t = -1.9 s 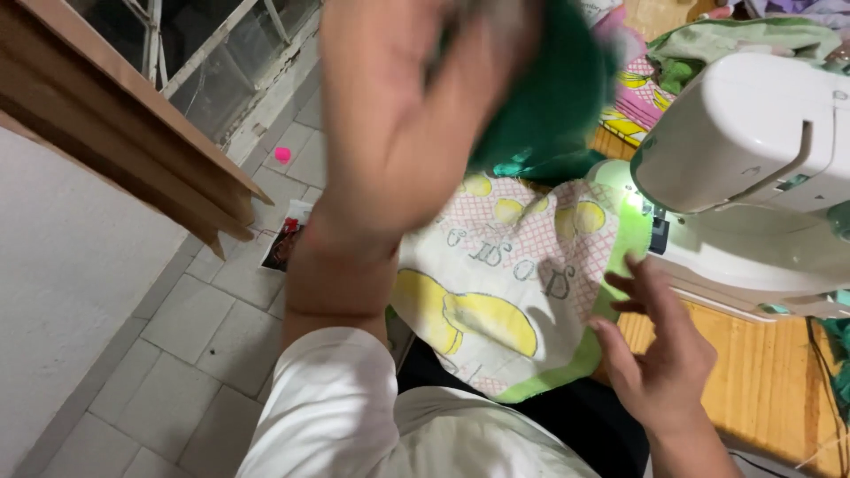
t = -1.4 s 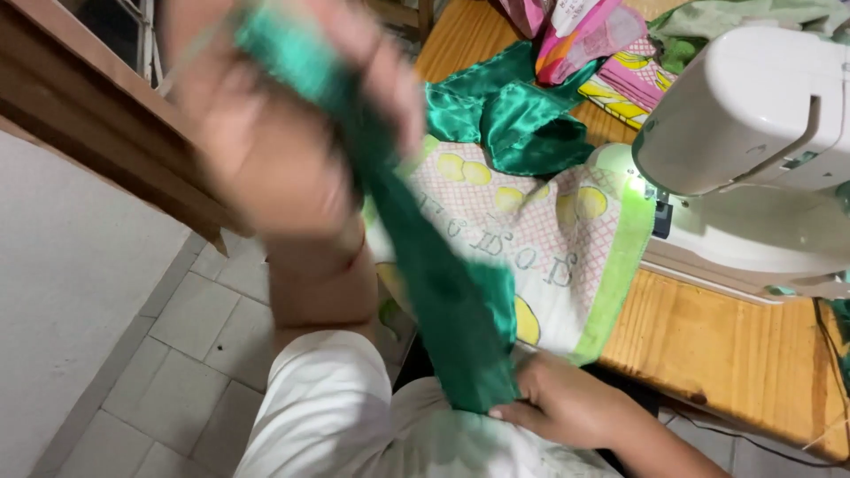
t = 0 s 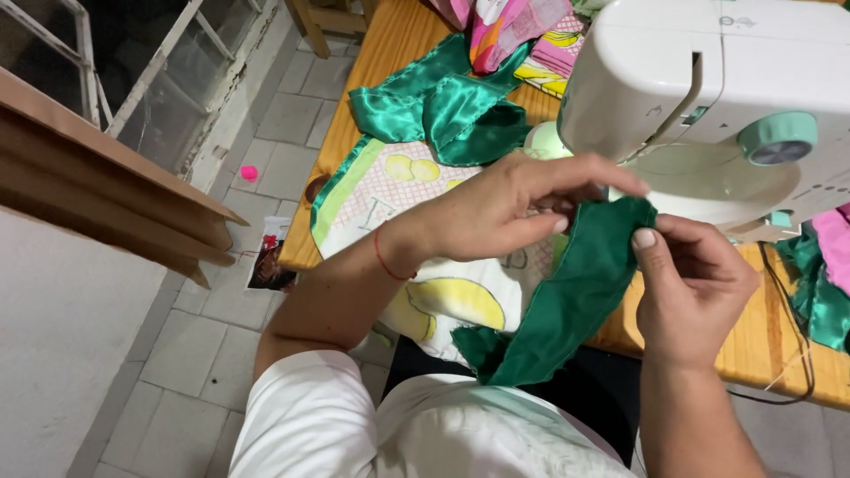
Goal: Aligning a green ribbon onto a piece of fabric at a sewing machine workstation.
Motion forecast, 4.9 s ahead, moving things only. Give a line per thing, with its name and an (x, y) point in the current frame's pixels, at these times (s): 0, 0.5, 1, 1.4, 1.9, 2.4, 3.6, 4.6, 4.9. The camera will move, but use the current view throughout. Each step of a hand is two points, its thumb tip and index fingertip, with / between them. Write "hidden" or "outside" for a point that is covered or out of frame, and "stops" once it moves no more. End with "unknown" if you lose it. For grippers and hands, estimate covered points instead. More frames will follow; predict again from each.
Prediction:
green satin ribbon strip: (560, 308) (558, 316) (557, 320) (554, 320) (530, 347) (548, 293) (550, 307) (548, 315) (549, 314)
left hand: (559, 221)/(637, 197) (606, 240)/(594, 240) (609, 230)/(611, 211) (607, 226)/(597, 217) (596, 232)/(613, 237) (577, 162)/(564, 153) (592, 192)/(588, 188) (599, 221)/(607, 203) (598, 225)/(583, 211)
right hand: (643, 231)/(655, 223) (630, 230)/(643, 222) (609, 240)/(615, 233) (609, 243)/(623, 234) (580, 258)/(601, 283) (562, 303)/(588, 335) (563, 272)/(575, 263) (587, 233)/(607, 216) (597, 233)/(621, 224)

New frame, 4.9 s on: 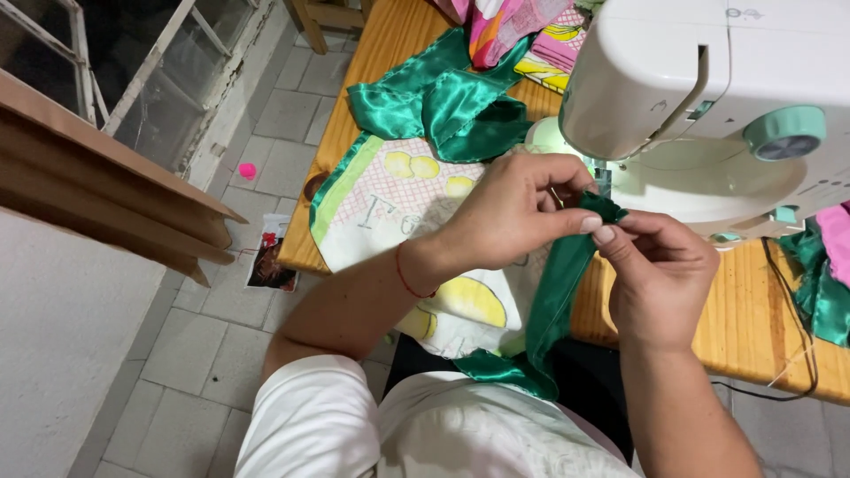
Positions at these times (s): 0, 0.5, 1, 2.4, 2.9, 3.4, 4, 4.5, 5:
left hand: (599, 223)/(585, 208) (600, 225)/(582, 222) (597, 227)/(584, 224) (586, 218)/(589, 233) (594, 223)/(585, 235) (597, 223)/(560, 233) (601, 235)/(592, 230) (593, 221)/(590, 230) (578, 191)/(587, 188)
right hand: (598, 230)/(623, 221) (610, 220)/(623, 207) (609, 226)/(622, 215) (614, 232)/(606, 238) (618, 240)/(601, 235) (606, 233)/(628, 211) (602, 236)/(657, 222) (586, 248)/(642, 220) (563, 249)/(564, 242)

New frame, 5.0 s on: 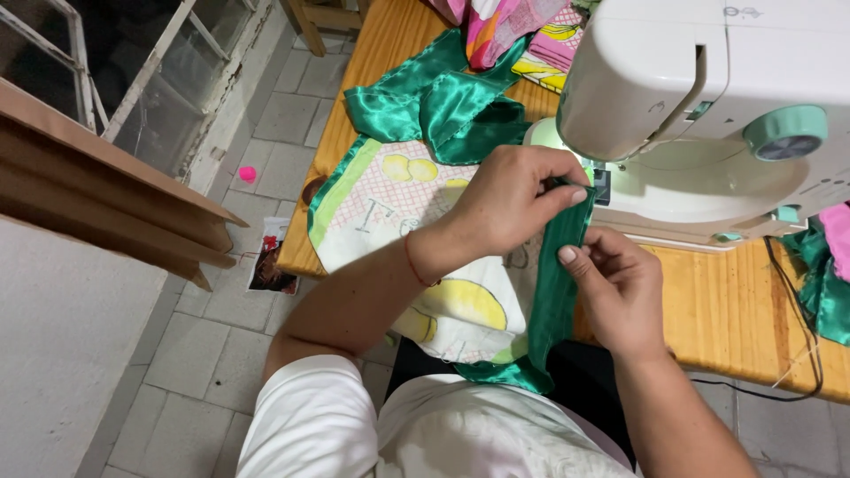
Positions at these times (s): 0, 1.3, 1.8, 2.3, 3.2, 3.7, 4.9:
left hand: (577, 191)/(586, 188) (578, 177)/(585, 173) (574, 179)/(585, 170) (581, 181)/(591, 169) (580, 207)/(567, 181) (586, 210)/(579, 203) (577, 210)/(597, 194)
right hand: (563, 250)/(564, 242) (588, 210)/(595, 195) (590, 199)/(582, 207) (593, 195)/(588, 198) (592, 213)/(602, 203) (592, 218)/(613, 198) (593, 217)/(610, 202)

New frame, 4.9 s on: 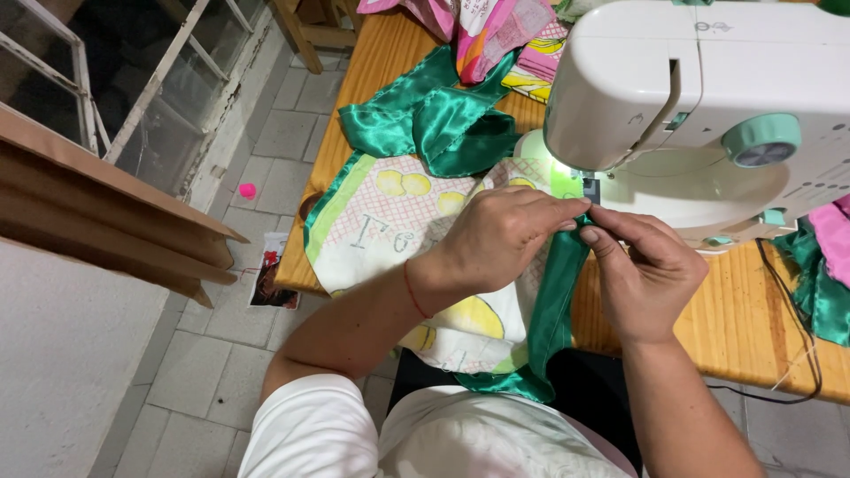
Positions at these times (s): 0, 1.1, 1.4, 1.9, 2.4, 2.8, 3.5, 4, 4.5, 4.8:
left hand: (567, 220)/(586, 204) (571, 233)/(594, 214) (569, 224)/(589, 187) (577, 223)/(580, 211) (577, 224)/(586, 214) (576, 226)/(587, 214) (574, 228)/(591, 217) stops
right hand: (584, 226)/(599, 211) (586, 239)/(595, 205) (589, 237)/(604, 217) (586, 234)/(602, 217) (590, 236)/(605, 216) (589, 236)/(605, 218) (601, 240)/(609, 225) (604, 242)/(608, 229) (607, 242)/(605, 228) (620, 237)/(606, 224)

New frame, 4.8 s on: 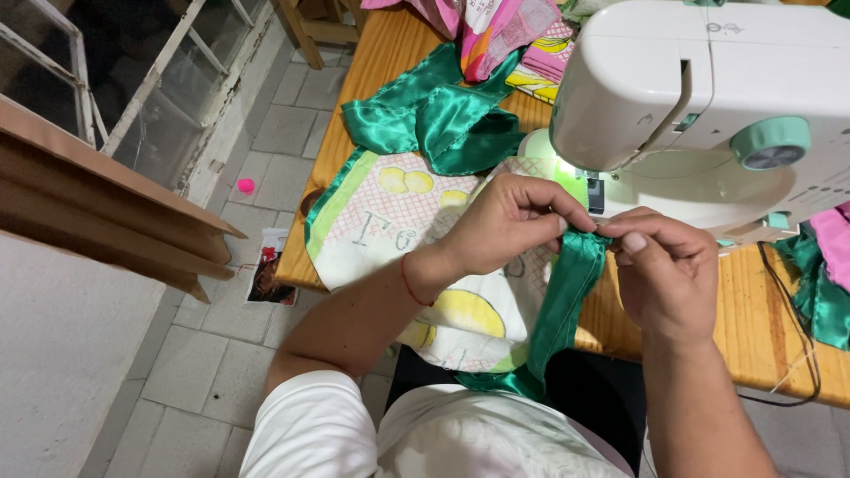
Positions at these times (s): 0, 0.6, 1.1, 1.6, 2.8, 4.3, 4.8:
green satin ribbon strip: (555, 321) (554, 318) (555, 320) (556, 320) (553, 304) (547, 311) (549, 314)
lemon-print cloth with green border: (428, 236) (428, 236) (428, 236) (428, 236) (428, 236) (428, 236) (455, 276)
left hand: (569, 223)/(593, 225) (586, 229)/(591, 212) (596, 231)/(600, 223) (585, 218)/(581, 221) (574, 187)/(577, 186) (573, 218)/(573, 218) (576, 226)/(580, 222)
right hand: (624, 239)/(611, 225) (602, 233)/(639, 210) (591, 237)/(637, 234) (579, 241)/(627, 228) (551, 257)/(540, 263) (621, 193)/(614, 213) (586, 213)/(591, 207)

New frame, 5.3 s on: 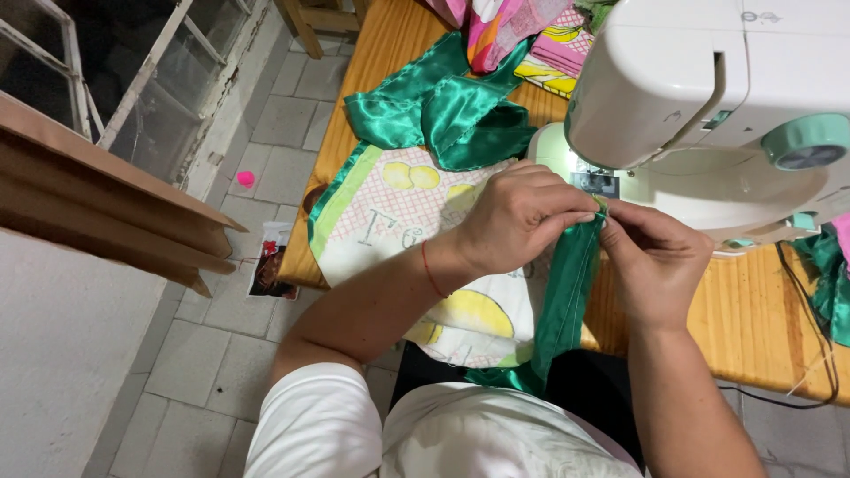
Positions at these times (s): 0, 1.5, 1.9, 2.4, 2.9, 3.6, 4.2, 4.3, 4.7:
left hand: (591, 212)/(594, 209) (591, 214)/(591, 214) (592, 216)/(594, 216) (592, 213)/(594, 213) (591, 210)/(608, 195) (591, 204)/(609, 191) (593, 196)/(597, 193) (591, 191)/(596, 192) (586, 185)/(586, 191)
right hand: (596, 216)/(604, 201) (596, 225)/(604, 209) (594, 226)/(604, 212) (597, 225)/(605, 210) (594, 223)/(604, 211) (591, 222)/(603, 212) (588, 214)/(612, 205) (587, 216)/(617, 207) (606, 216)/(618, 215)

